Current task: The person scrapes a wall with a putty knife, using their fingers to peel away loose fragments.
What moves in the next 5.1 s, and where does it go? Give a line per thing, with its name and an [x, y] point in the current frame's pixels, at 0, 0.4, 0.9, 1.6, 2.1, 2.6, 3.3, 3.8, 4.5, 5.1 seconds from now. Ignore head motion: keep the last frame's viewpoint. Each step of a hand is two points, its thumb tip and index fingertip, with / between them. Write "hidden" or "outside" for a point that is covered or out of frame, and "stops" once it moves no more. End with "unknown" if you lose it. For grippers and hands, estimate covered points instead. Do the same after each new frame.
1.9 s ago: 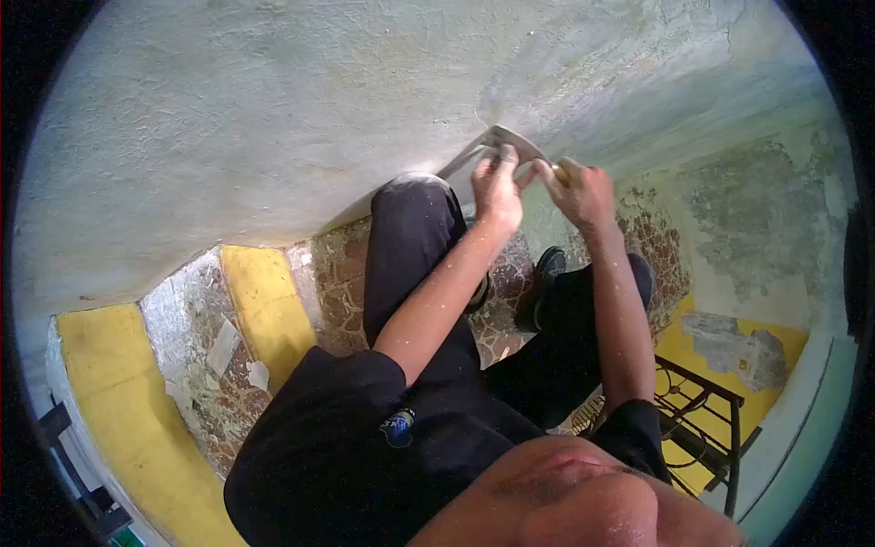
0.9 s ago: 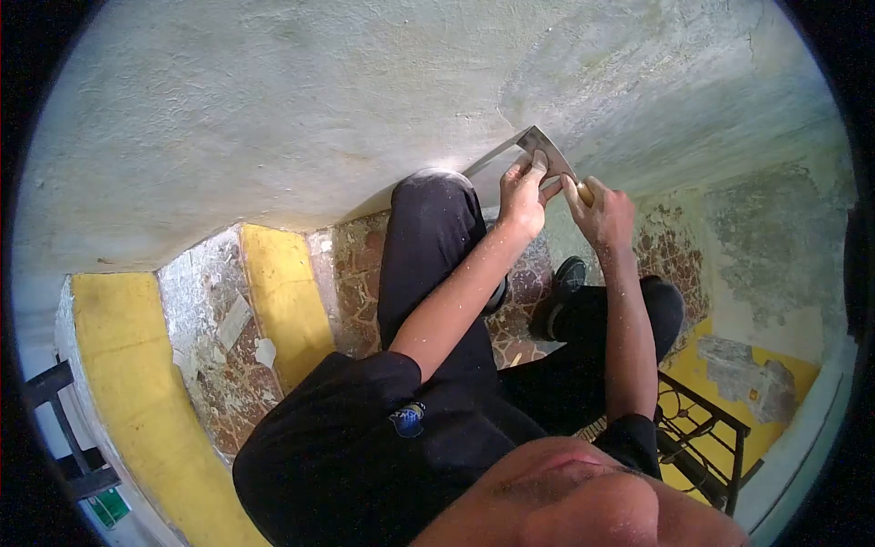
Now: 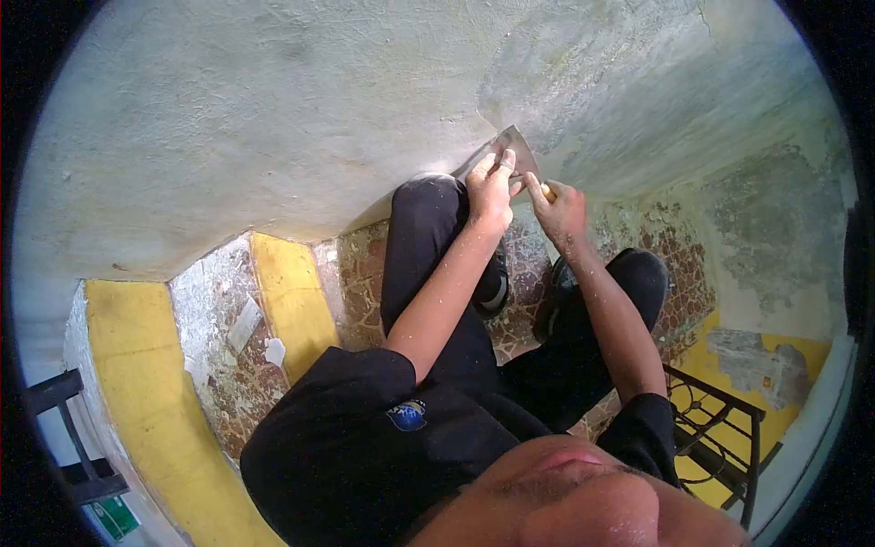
putty knife with wooden handle: [524, 161] [513, 159] [509, 164] [505, 161] [535, 140] [582, 135] [521, 158] [508, 165] stops
left hand: [509, 150]/[513, 156] [500, 150]/[504, 158] [498, 152]/[503, 159] [492, 150]/[498, 168] [523, 146]/[525, 148] [539, 178]/[539, 189] [498, 143]/[507, 148] [488, 145]/[499, 148] [483, 145]/[492, 150] [483, 145]/[489, 147]
right hand: [527, 177]/[545, 197] [516, 175]/[532, 199] [510, 178]/[522, 206] [501, 182]/[507, 211] [534, 162]/[539, 191] [583, 155]/[577, 183] [530, 181]/[544, 199] [508, 187]/[512, 202] [499, 178]/[505, 186] [489, 179]/[495, 200]

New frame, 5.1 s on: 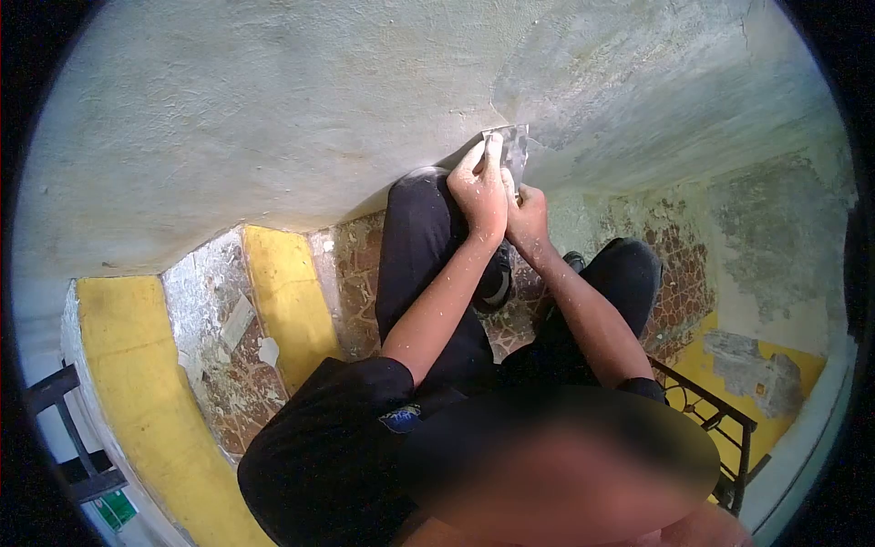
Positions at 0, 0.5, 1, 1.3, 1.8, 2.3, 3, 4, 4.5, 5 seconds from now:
putty knife with wooden handle: [514, 161] [507, 160] [514, 157] [512, 158] [514, 161] [526, 170] [535, 176] [525, 167] [527, 167] [520, 162]
left hand: [495, 141]/[500, 143] [491, 138]/[491, 142] [493, 138]/[495, 141] [495, 140]/[501, 141] [494, 128]/[496, 126] [509, 135]/[511, 133] [521, 142]/[521, 140] [508, 139]/[514, 139] [503, 140]/[509, 143] [500, 137]/[505, 137]
right hand: [498, 177]/[503, 198] [480, 192]/[479, 199] [497, 183]/[492, 199] [511, 174]/[504, 209] [528, 154]/[517, 168] [557, 182]/[553, 184] [592, 168]/[595, 200] [510, 215]/[525, 227] [520, 204]/[531, 216] [510, 200]/[518, 212]

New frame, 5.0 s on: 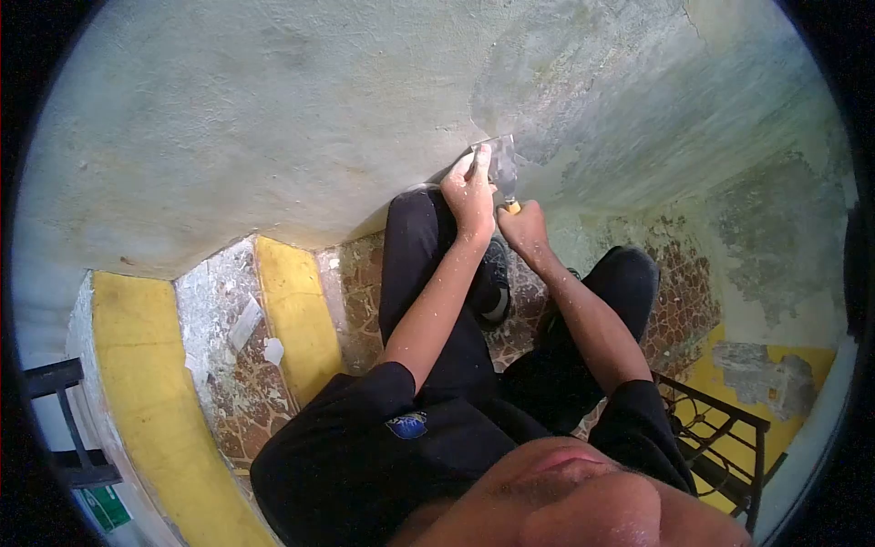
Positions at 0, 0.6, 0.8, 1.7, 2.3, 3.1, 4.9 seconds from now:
putty knife with wooden handle: [505, 174] [480, 122] [504, 127] [710, 157] [717, 173] [671, 154] hidden
left hand: [483, 150]/[488, 150] [463, 124]/[468, 135] [487, 137]/[494, 143] [642, 254]/[645, 248] [590, 218]/[586, 213] [647, 180]/[630, 169] [554, 161]/[573, 165]
right hand: [499, 210]/[508, 222] [454, 157]/[460, 164] [490, 159]/[497, 167] [659, 166]/[662, 186] [681, 180]/[679, 198] [644, 173]/[635, 195] [552, 173]/[549, 178]

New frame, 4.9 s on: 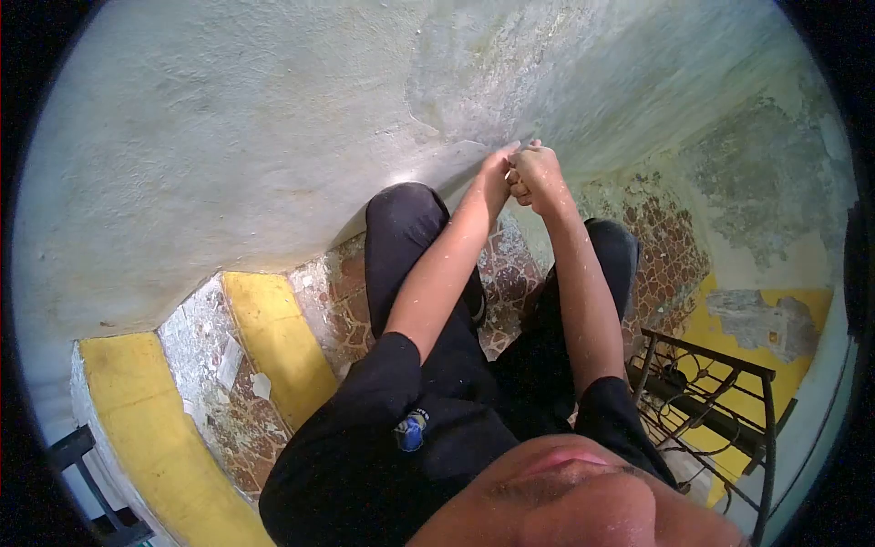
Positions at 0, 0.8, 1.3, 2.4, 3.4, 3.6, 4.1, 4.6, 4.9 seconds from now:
putty knife with wooden handle: hidden [527, 156] [523, 153] [498, 146] [524, 136] [500, 143] [500, 142] [523, 139] [504, 143]
left hand: [512, 142]/[533, 145] [514, 151]/[522, 150] [510, 145]/[524, 143] [504, 156]/[492, 165] [526, 148]/[520, 151] [506, 158]/[500, 161] [507, 153]/[497, 159] [529, 151]/[521, 155] [512, 156]/[505, 159]
right hand: [511, 157]/[509, 162] [527, 176]/[533, 161] [519, 176]/[517, 168] [478, 187]/[496, 164] [487, 181]/[506, 166] [474, 190]/[498, 167] [472, 188]/[492, 168] [494, 179]/[509, 167] [477, 189]/[495, 169]

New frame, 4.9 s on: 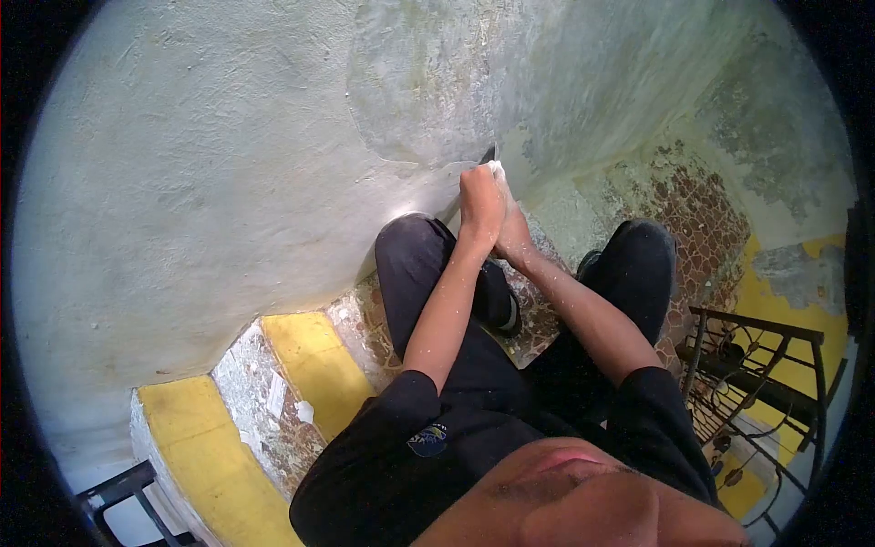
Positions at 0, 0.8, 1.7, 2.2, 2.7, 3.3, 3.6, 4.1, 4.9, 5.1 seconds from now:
putty knife with wooden handle: [489, 156] [511, 143] [498, 152] [507, 149] [494, 159] [491, 158] [492, 157] [517, 136] [496, 146] [497, 144]
left hand: [498, 168]/[494, 172] [518, 147]/[510, 158] [507, 158]/[503, 172] [516, 151]/[511, 168] [506, 164]/[505, 179] [503, 162]/[505, 175] [504, 161]/[499, 174] [526, 136]/[517, 149] [505, 158]/[498, 168] [506, 156]/[500, 164]
right hand: [473, 207]/[490, 182] [497, 186]/[518, 159] [491, 197]/[510, 164] [507, 192]/[524, 156] [505, 205]/[515, 164] [499, 202]/[513, 163] [491, 202]/[509, 165] [503, 175]/[529, 144] [482, 185]/[499, 161] [490, 173]/[497, 162]

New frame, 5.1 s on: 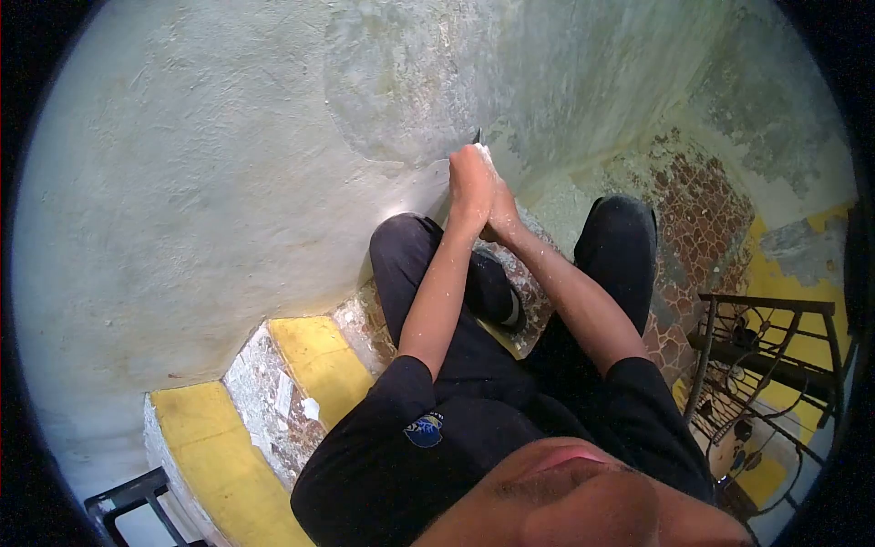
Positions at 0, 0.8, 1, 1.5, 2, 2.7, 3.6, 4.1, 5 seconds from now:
putty knife with wooden handle: [477, 138] [516, 113] [490, 136] [481, 135] [480, 136] [489, 131] [501, 122] [513, 110] [514, 109]
left hand: [486, 149]/[482, 158] [515, 127]/[512, 132] [501, 149]/[497, 155] [489, 146]/[485, 154] [486, 145]/[482, 154] [493, 142]/[490, 151] [507, 134]/[500, 145] [515, 118]/[508, 126] [515, 117]/[508, 121]
right hand: [471, 166]/[480, 156] [502, 141]/[494, 139] [486, 160]/[488, 156] [475, 168]/[484, 151] [474, 166]/[489, 143] [473, 167]/[494, 140] [481, 158]/[491, 142] [490, 146]/[489, 137] [492, 136]/[494, 137]

